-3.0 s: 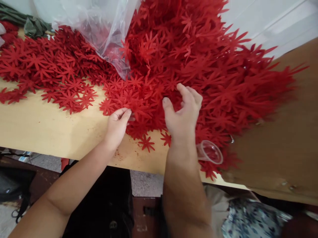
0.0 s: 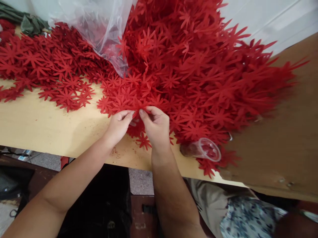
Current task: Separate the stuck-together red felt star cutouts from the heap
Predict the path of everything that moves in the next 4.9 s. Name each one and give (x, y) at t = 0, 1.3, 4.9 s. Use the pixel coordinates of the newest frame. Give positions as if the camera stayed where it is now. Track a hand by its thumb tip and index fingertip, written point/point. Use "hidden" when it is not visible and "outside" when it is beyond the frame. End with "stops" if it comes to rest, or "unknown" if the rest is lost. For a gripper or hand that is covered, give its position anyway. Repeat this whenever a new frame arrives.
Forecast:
left hand: (134, 113)/(137, 118) (125, 112)/(121, 98) (143, 80)/(143, 96)
right hand: (138, 110)/(138, 111) (181, 112)/(182, 105) (138, 157)/(142, 130)

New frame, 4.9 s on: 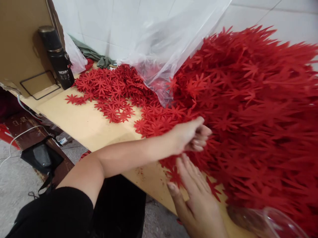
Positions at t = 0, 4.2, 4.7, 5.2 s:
left hand: (193, 113)/(191, 127) (194, 124)/(218, 122) (187, 138)/(208, 124) (186, 135)/(209, 129)

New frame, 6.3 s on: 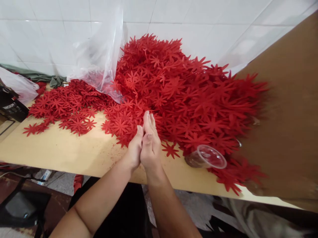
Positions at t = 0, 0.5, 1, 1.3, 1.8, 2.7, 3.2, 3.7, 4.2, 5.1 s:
stack of red felt stars: hidden hidden hidden hidden hidden (140, 110) (129, 111) (129, 108) (129, 109) (122, 113)
left hand: (140, 126)/(150, 115) (141, 124)/(154, 116) (130, 125)/(150, 120) (119, 120)/(134, 115) (123, 122)/(139, 114) (137, 114)/(136, 111) (129, 111)/(126, 109) (129, 111)/(127, 112) (131, 113)/(131, 112) (129, 110)/(123, 113)
right hand: (146, 133)/(147, 112) (147, 130)/(146, 108) (127, 125)/(124, 109) (122, 145)/(126, 124) (129, 138)/(128, 115) (144, 106)/(140, 101) (136, 105)/(130, 103) (130, 111)/(131, 109) (132, 110)/(130, 104) (146, 104)/(144, 117)

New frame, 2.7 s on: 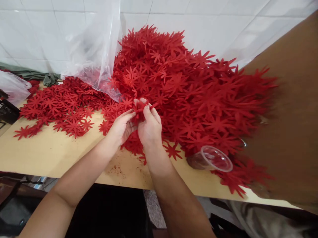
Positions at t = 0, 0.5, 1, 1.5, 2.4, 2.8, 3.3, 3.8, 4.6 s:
stack of red felt stars: (140, 110) (129, 111) (128, 109) (127, 109) (121, 113) (124, 114) (129, 115) (127, 118) (129, 115)
red felt star cutout: hidden hidden hidden hidden hidden hidden hidden (140, 110) (163, 102)
left hand: (137, 115)/(136, 112) (128, 112)/(125, 109) (128, 111)/(126, 113) (130, 113)/(131, 112) (128, 110)/(122, 114) (127, 118)/(123, 113) (139, 118)/(133, 115) (130, 117)/(128, 117) (128, 116)/(126, 117)
right hand: (145, 106)/(140, 101) (136, 106)/(129, 103) (129, 112)/(130, 110) (132, 111)/(129, 104) (146, 104)/(144, 118) (136, 107)/(138, 112) (134, 108)/(134, 113) (143, 103)/(141, 107) (166, 98)/(159, 104)

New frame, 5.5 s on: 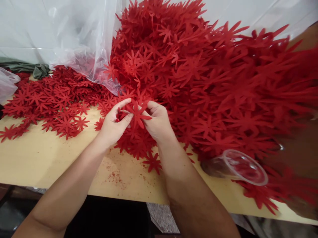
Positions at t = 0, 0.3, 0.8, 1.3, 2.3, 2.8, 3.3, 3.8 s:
stack of red felt stars: (138, 114) (132, 115) (138, 119) (120, 104) (130, 111) (123, 102) (126, 103) (128, 112)
left hand: (135, 114)/(134, 104) (135, 112)/(129, 113) (137, 117)/(135, 107) (116, 105)/(111, 102) (134, 111)/(131, 106) (119, 105)/(116, 106) (122, 106)/(119, 105) (125, 110)/(123, 108)
right hand: (134, 105)/(136, 111) (135, 106)/(137, 119) (139, 109)/(138, 115) (154, 97)/(157, 95) (135, 101)/(145, 118) (123, 112)/(127, 115) (146, 97)/(148, 116) (129, 111)/(132, 117)

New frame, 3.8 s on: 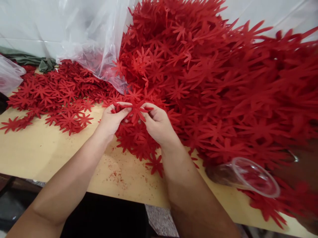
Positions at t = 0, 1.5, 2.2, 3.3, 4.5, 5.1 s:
stack of red felt stars: (135, 110) (141, 114) (132, 106) (130, 108) (137, 111) (129, 106)
left hand: (132, 108)/(129, 106) (143, 115)/(137, 107) (128, 110)/(127, 99) (130, 104)/(129, 100) (135, 112)/(135, 111) (127, 107)/(127, 97)
right hand: (137, 109)/(138, 116) (139, 111)/(145, 124) (148, 104)/(166, 82) (151, 98)/(155, 116) (143, 102)/(145, 110) (163, 94)/(161, 107)

